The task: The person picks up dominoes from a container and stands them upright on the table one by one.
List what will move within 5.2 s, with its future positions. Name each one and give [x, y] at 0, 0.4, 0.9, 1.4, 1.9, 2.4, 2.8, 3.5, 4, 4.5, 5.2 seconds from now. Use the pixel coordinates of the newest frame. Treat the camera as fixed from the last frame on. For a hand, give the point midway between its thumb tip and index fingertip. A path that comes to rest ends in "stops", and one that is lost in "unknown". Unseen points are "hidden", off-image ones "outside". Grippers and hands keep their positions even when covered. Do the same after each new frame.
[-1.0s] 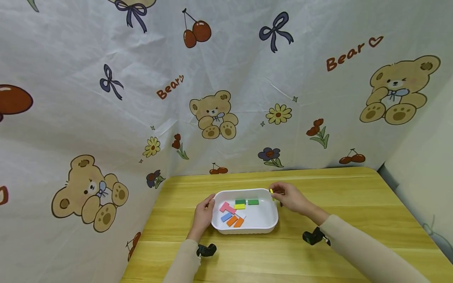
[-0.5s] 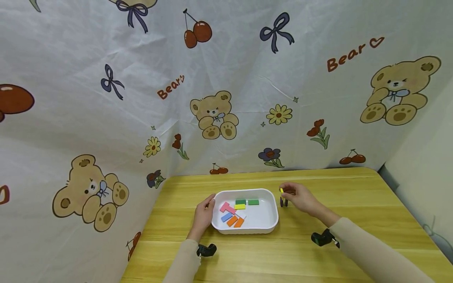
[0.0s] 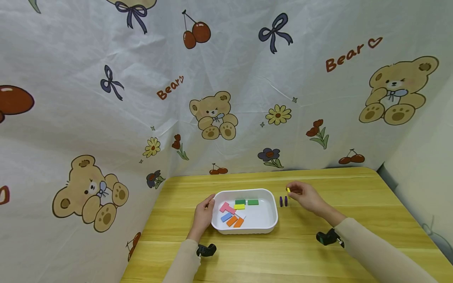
right hand: [291, 192] [294, 194] [295, 199] [294, 200] [294, 200] [295, 199] [294, 194] [282, 197] [269, 198] [259, 196] [249, 198]

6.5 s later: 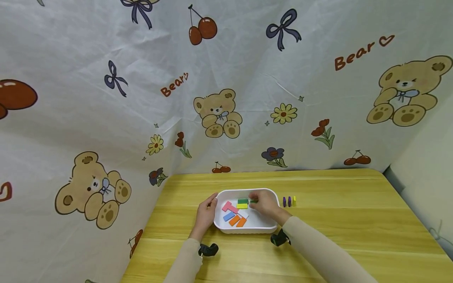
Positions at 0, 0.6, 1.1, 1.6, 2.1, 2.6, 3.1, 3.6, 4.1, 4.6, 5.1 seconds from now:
green domino: [253, 201] [254, 203] [252, 205] [251, 205] [250, 206] [250, 205] [249, 203] [251, 200] [252, 200] [258, 202] [265, 199]
right hand: [252, 203] [255, 206] [252, 208] [251, 208] [251, 209] [252, 208] [250, 205] [252, 203] [254, 202] [260, 205] [268, 202]

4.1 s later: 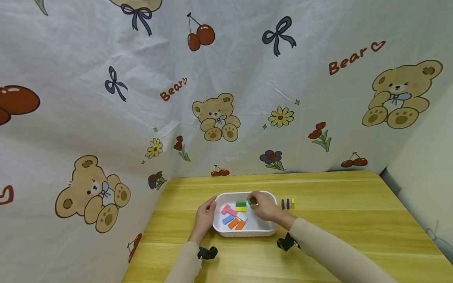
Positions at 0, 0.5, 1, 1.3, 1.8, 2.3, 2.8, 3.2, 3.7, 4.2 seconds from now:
green domino: [251, 202] [257, 204] [264, 201] [269, 199] [280, 198] [289, 198] [296, 199] stops
right hand: [252, 205] [259, 207] [267, 204] [272, 202] [283, 201] [292, 201] [299, 201] stops

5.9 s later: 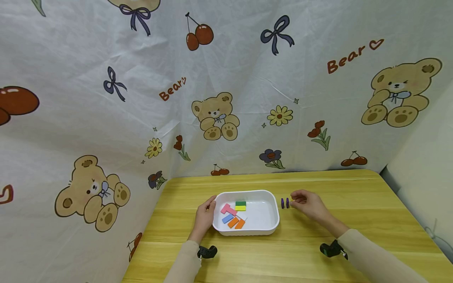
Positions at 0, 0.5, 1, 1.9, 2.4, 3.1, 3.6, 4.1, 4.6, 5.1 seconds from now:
right hand: [294, 201] [285, 201] [271, 202] [255, 204] [249, 207] [244, 210] [241, 213] [242, 215] [245, 215] [246, 218]

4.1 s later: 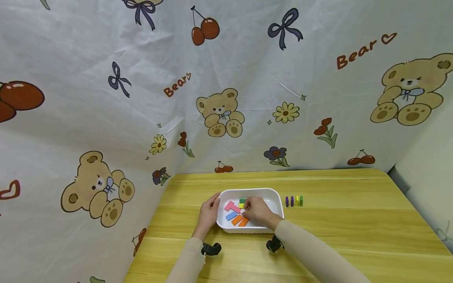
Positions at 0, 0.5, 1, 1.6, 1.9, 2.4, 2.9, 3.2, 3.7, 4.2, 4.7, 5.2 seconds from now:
white domino: [243, 212] [246, 212] [247, 212] [247, 211] [248, 209] [249, 206] [252, 205] [255, 204] [260, 202] [267, 199] [277, 197] [292, 195]
right hand: [246, 213] [250, 213] [250, 216] [250, 214] [251, 212] [252, 209] [255, 209] [259, 208] [263, 206] [269, 203] [281, 200] [295, 197]

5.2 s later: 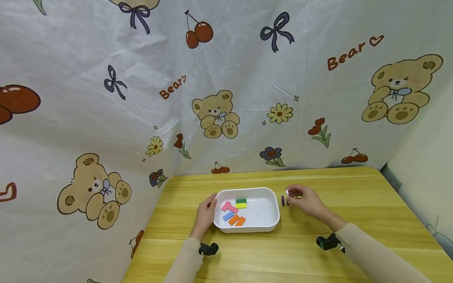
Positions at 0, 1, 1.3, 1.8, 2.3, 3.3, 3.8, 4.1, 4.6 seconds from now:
white domino: [287, 193] [301, 194] [302, 197] [302, 198] [302, 199] [301, 198] hidden hidden hidden
right hand: [290, 195] [305, 196] [305, 199] [305, 201] [305, 201] [305, 199] [304, 198] [298, 198] [287, 199]

